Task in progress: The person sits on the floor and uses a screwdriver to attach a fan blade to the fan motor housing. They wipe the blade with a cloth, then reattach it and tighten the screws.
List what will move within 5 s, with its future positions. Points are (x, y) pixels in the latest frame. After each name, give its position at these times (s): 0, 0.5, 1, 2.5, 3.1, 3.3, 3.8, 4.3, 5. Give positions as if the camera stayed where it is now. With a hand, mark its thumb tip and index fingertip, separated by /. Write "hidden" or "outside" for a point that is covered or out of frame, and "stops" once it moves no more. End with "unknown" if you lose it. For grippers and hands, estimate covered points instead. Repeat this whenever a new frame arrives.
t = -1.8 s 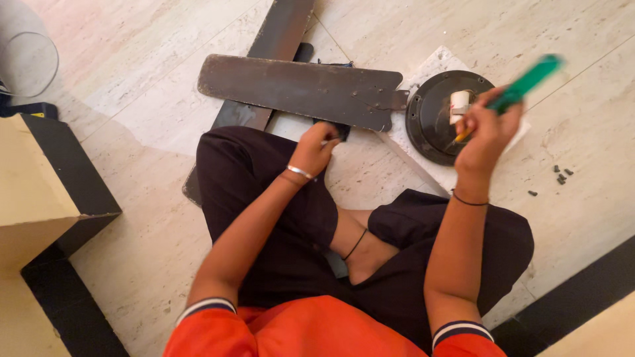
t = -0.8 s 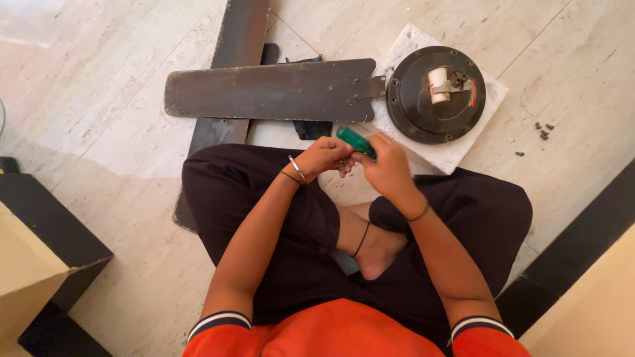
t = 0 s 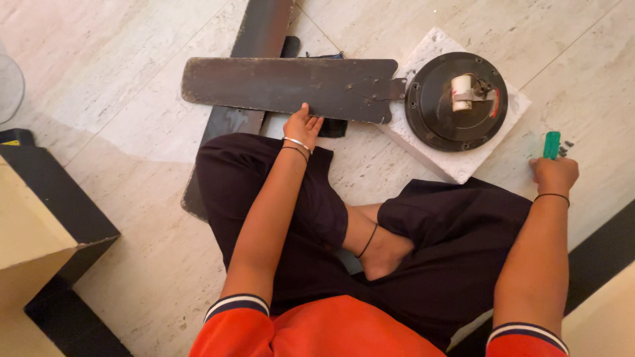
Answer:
dark brown fan blade: (293, 86) (292, 90) (229, 62) (275, 104) (345, 82) (372, 99) (390, 111) (375, 119) (431, 189)
green-handled screwdriver: (551, 154) (545, 156) (569, 185) stops
blue checked cloth: (333, 127) (333, 127) (333, 127) (374, 99) (386, 190) (291, 207) (318, 165) (365, 184) (537, 93)
left hand: (305, 104)/(309, 107) (311, 110)/(305, 112) (293, 94)/(285, 80) (246, 93)/(283, 64) (296, 113)/(341, 97) (307, 134)/(364, 132) (323, 142)/(354, 119) (323, 132)/(365, 129) (373, 189)/(401, 218)
right hand: (529, 155)/(539, 161) (539, 149)/(563, 144) (458, 158)/(458, 151) (392, 101)/(392, 108) (394, 157)/(395, 142) (315, 203)/(315, 168) (349, 161)/(362, 126) (308, 211)/(333, 168) (469, 114)/(513, 88)

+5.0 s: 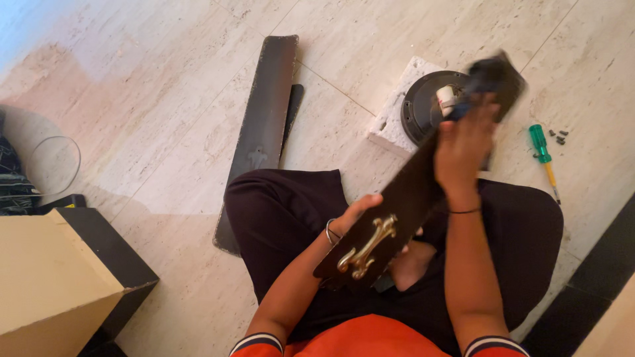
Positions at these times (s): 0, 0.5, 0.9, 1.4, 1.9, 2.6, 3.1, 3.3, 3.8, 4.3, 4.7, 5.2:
dark brown fan blade: (417, 183) (431, 188) (342, 134) (360, 127) (370, 136) (420, 173) (452, 207) (461, 206) (363, 121) (327, 127) (367, 145) (373, 138)
blue checked cloth: (478, 89) (524, 80) (332, 189) (337, 227) (342, 206) (406, 176) (523, 135) (545, 136) (349, 179) (335, 179) (373, 172) (414, 166)
left hand: (376, 200)/(406, 224) (370, 212)/(401, 235) (300, 159)/(355, 151) (311, 167)/(353, 155) (325, 170)/(367, 166) (366, 197)/(402, 208) (398, 234)/(427, 238) (399, 237)/(424, 248) (300, 178)/(335, 147) (301, 159)/(345, 151) (352, 178)/(334, 145) (339, 178)/(365, 175)
right hand: (445, 122)/(478, 95) (499, 123)/(519, 93) (315, 241)/(314, 210) (318, 226)/(312, 195) (312, 237)/(326, 190) (407, 148)/(430, 108) (565, 113)/(585, 89) (590, 102)/(607, 76) (318, 211)/(328, 163) (329, 211)/(359, 171) (391, 165)/(369, 166) (403, 155)/(395, 151)

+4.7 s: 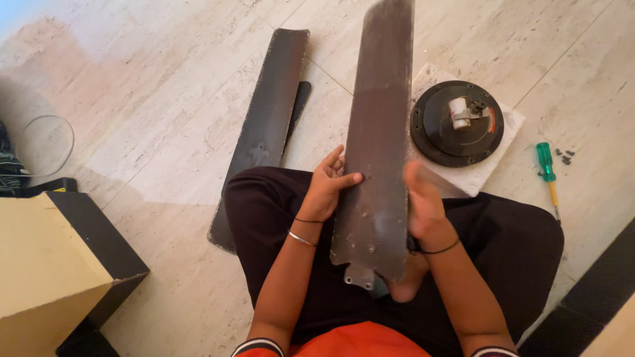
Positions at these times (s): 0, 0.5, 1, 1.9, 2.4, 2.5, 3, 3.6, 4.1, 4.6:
dark brown fan blade: (379, 144) (386, 137) (349, 129) (404, 136) (451, 194) (472, 209) (420, 181) (357, 132) (456, 176) (500, 227)
blue checked cloth: (389, 175) (432, 170) (369, 217) (379, 188) (516, 118) (576, 104) (453, 119) (331, 216) (481, 148) (620, 228)
left hand: (361, 176)/(345, 141) (348, 175)/(374, 174) (324, 160)/(349, 157) (321, 198)/(344, 159) (362, 244)/(406, 229) (365, 254)/(412, 238) (359, 225)/(390, 207) (297, 176)/(338, 172) (362, 255)/(400, 231) (387, 266)/(415, 252)
right hand: (405, 167)/(380, 166) (418, 157)/(409, 152) (392, 237)/(397, 198) (329, 211)/(347, 169) (497, 125)/(517, 92) (568, 115)/(598, 83) (428, 151)/(431, 121) (318, 230)/(314, 200) (498, 137)/(537, 108) outside

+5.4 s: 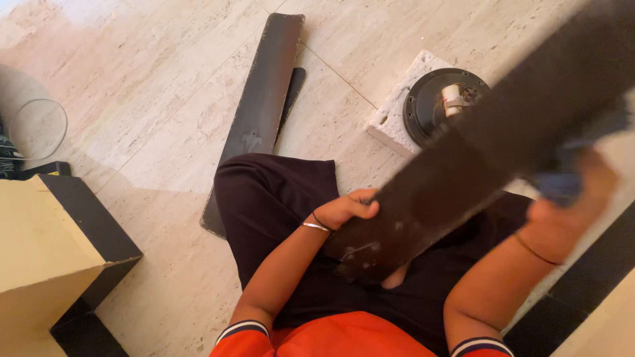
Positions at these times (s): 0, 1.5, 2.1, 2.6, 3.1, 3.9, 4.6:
dark brown fan blade: (481, 149) (244, 119) (284, 116) (290, 111) (302, 122) (279, 117) (276, 113)
blue checked cloth: (570, 164) hidden (340, 185) stops
left hand: (378, 205)/(395, 201) (243, 144)/(253, 132) (308, 135)/(306, 128) (329, 128)/(328, 123) stops
right hand: (590, 171)/(568, 154) (340, 180)/(338, 172) (463, 160)/(479, 158) (395, 153)/(393, 153) (405, 132)/(409, 129) (581, 190)/(588, 185) (577, 163)/(579, 154)

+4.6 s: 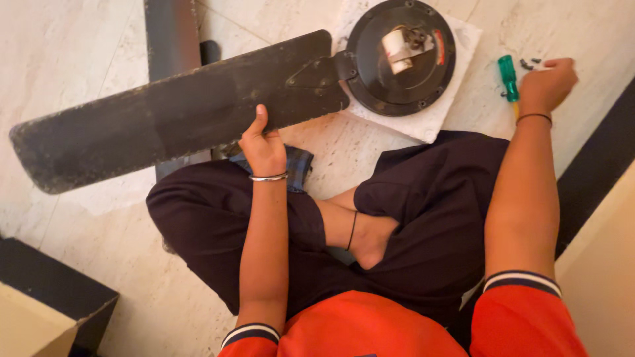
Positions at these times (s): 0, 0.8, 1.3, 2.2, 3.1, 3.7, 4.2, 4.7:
dark brown fan blade: (187, 112) (177, 109) (174, 109) (184, 110) (174, 108) (170, 105) stops
small dark screw: hidden (372, 84) hidden hidden (344, 87) (346, 83) (340, 84) (336, 81)
left hand: (259, 108)/(257, 102) (259, 108)/(247, 101) (257, 109)/(240, 98) (258, 110)/(245, 101) (260, 110)/(238, 99) (260, 107)/(237, 94) stops
right hand: (547, 71)/(549, 60) (379, 85)/(380, 79) (345, 86)/(338, 81) (344, 88)/(338, 83) (356, 87)/(346, 84) (358, 85)/(349, 79) (354, 85)/(344, 82) (345, 82)/(337, 79)

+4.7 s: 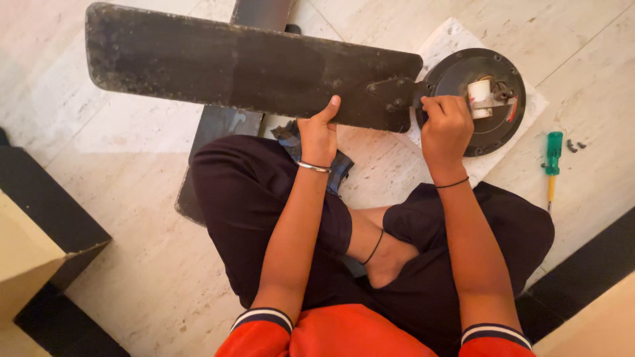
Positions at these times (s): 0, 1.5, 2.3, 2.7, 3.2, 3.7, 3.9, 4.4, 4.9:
dark brown fan blade: (256, 69) (267, 75) (273, 78) (263, 74) stops

